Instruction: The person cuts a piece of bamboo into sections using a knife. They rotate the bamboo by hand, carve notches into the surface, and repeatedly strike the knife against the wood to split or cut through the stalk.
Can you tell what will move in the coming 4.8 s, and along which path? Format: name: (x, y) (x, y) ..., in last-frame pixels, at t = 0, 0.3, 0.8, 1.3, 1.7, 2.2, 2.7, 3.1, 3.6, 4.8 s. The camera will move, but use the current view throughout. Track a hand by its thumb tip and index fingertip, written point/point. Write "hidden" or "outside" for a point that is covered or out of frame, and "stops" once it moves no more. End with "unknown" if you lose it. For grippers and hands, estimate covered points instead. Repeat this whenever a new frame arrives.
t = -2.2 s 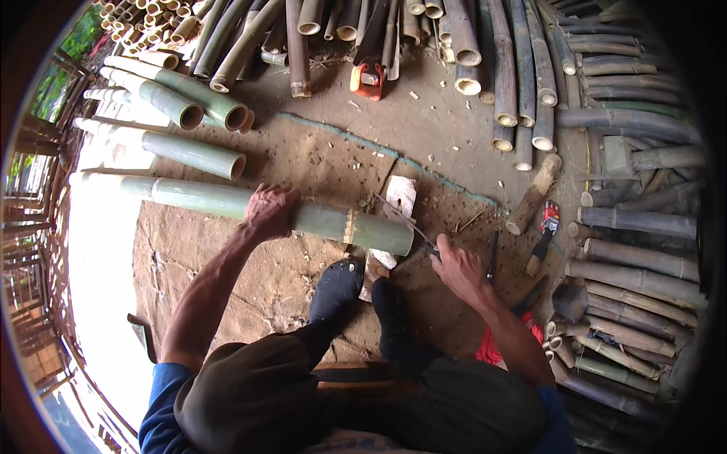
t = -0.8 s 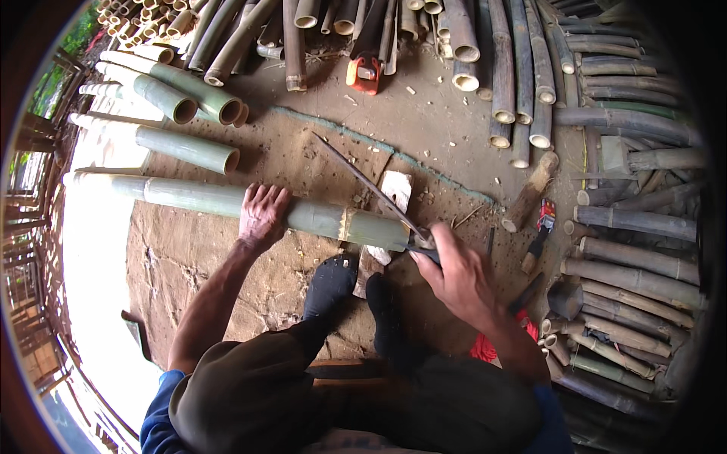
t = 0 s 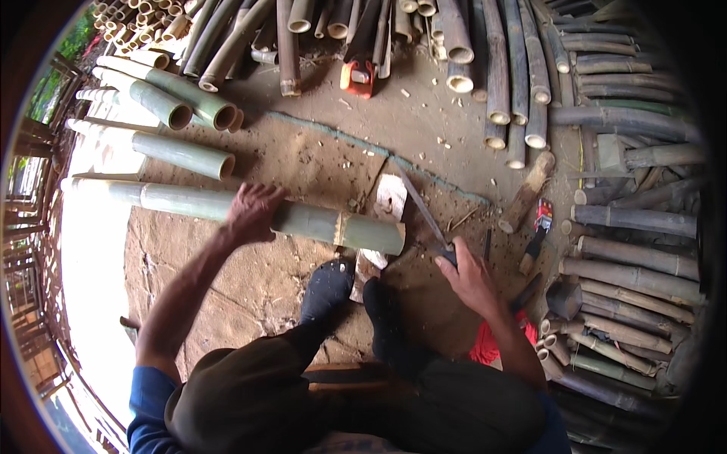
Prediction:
green bamboo tube with a scraped node: (224, 207) (227, 205) (220, 210) (219, 207) (219, 209) (218, 211) (216, 216) stops
long knife with a dark handle: (432, 222) (424, 210) (407, 228) (403, 232) (404, 228) (410, 233) (403, 210) (405, 211) (377, 200) (396, 210)
left hand: (271, 233)/(284, 192) (262, 233)/(271, 206) (255, 229)/(263, 201) (257, 234)/(264, 206) (258, 228)/(265, 204) (258, 220)/(262, 204) (257, 223)/(258, 205) (258, 236)/(265, 201) (255, 240)/(264, 212) (264, 220)/(263, 210)
right hand: (440, 256)/(454, 241) (426, 236)/(433, 236) (423, 274)/(436, 244) (424, 266)/(435, 246) (422, 265)/(434, 246) (431, 262)/(445, 251) (426, 261)/(438, 244) (427, 257)/(443, 242) (407, 267)/(425, 241) (422, 257)/(438, 242)

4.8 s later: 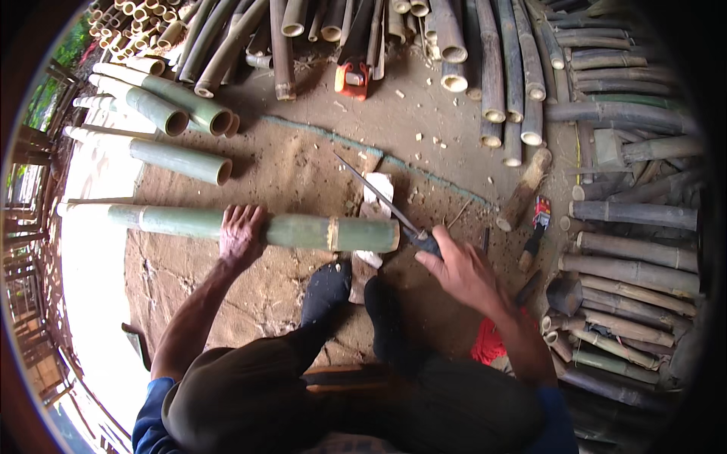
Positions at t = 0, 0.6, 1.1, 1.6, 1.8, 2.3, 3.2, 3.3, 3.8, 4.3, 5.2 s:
long knife with a dark handle: (396, 212) (400, 218) (404, 222) (387, 202) (402, 221) (407, 223) (399, 224) (382, 200) (392, 201) (401, 219) (406, 221)
left hand: (265, 223)/(265, 213) (265, 242)/(271, 218) (266, 224)/(271, 208) (271, 222)/(271, 210) (274, 226)/(274, 210) (272, 250)/(279, 224) (268, 231)/(271, 217) (271, 229)/(273, 214) (272, 230)/(271, 215) (276, 249)/(282, 222) (278, 231)/(280, 216)
right hand: (422, 258)/(438, 243) (421, 257)/(435, 244) (425, 256)/(440, 246) (411, 248)/(427, 233) (416, 256)/(433, 244) (430, 256)/(445, 243) (419, 257)/(438, 244) (409, 259)/(432, 242) (410, 258)/(430, 238) (421, 257)/(438, 242) (426, 255)/(444, 246)

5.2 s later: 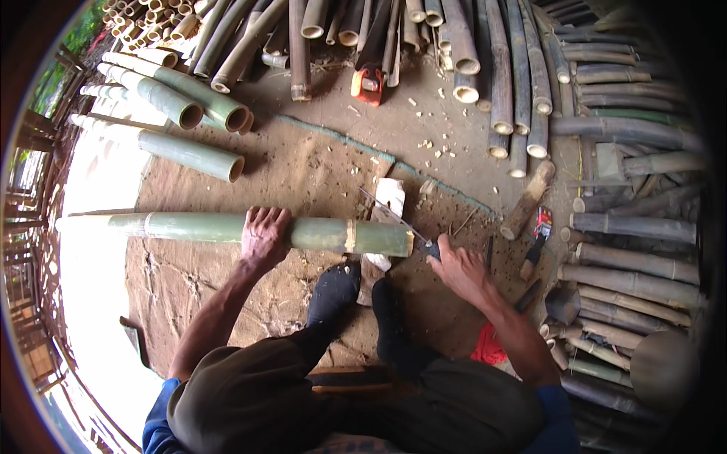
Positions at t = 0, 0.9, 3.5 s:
green bamboo tube with a scraped node: (229, 228) (230, 230) (141, 203)
long knife with a dark handle: (409, 227) (405, 227) (425, 262)
left hand: (284, 233)/(287, 218) (283, 229)/(282, 214) (212, 241)/(220, 222)

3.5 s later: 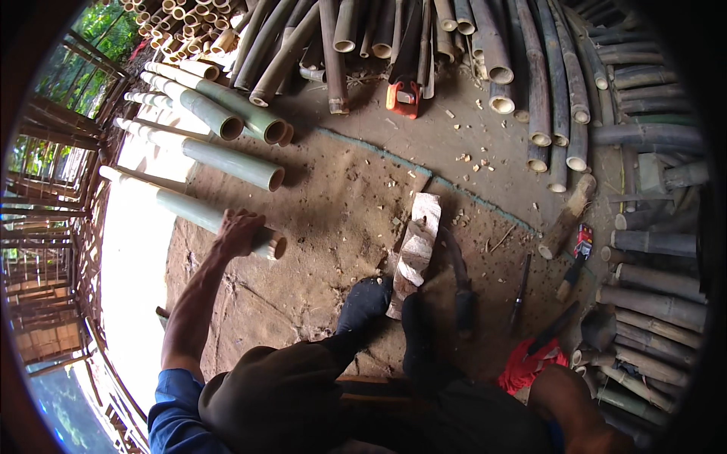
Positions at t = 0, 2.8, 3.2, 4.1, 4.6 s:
smooth green bamboo tube: (195, 149) (186, 168) (217, 165) (264, 199) (267, 203)
left hand: (253, 244)/(262, 227) (237, 227)/(252, 200) (300, 221)/(310, 192) (302, 223)/(315, 201) (317, 243)/(333, 211)

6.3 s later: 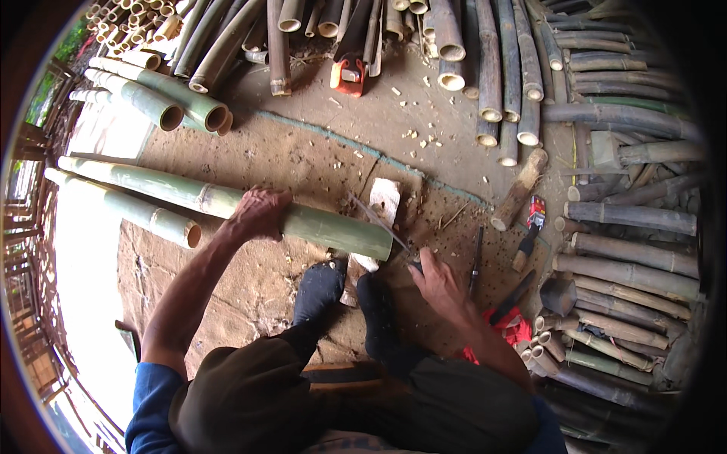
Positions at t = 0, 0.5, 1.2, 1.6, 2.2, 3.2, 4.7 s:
long knife with a dark handle: (396, 238) (378, 230) (415, 244) (399, 235) (392, 225) (392, 226) (392, 208)
right hand: (411, 273)/(421, 256) (406, 273)/(417, 259) (429, 271)/(442, 263) (417, 263)/(430, 257) (407, 267)/(420, 250) (411, 258)/(425, 249) (411, 257)/(428, 247)

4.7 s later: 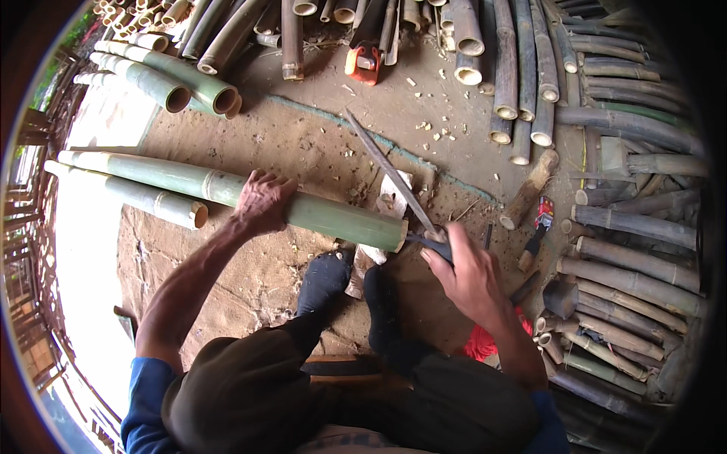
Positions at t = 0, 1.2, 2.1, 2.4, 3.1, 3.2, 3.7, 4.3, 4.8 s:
long knife with a dark handle: (410, 200) (397, 209) (394, 199) (414, 221) (411, 223) (407, 219) (392, 214) (412, 225) (407, 220)
left hand: (282, 211)/(290, 192) (281, 215)/(289, 185) (278, 208)/(283, 192) (283, 201)/(285, 186) (274, 224)/(287, 195) (275, 219)/(286, 193) (280, 207)/(286, 189) (281, 204)/(285, 190) (275, 224)/(287, 193)
right hand: (425, 251)/(443, 242) (423, 262)/(441, 247) (419, 261)/(436, 240) (431, 253)/(447, 240) (426, 266)/(440, 244) (424, 259)/(438, 245) (422, 266)/(440, 253) (423, 262)/(441, 244) (425, 259)/(442, 244)

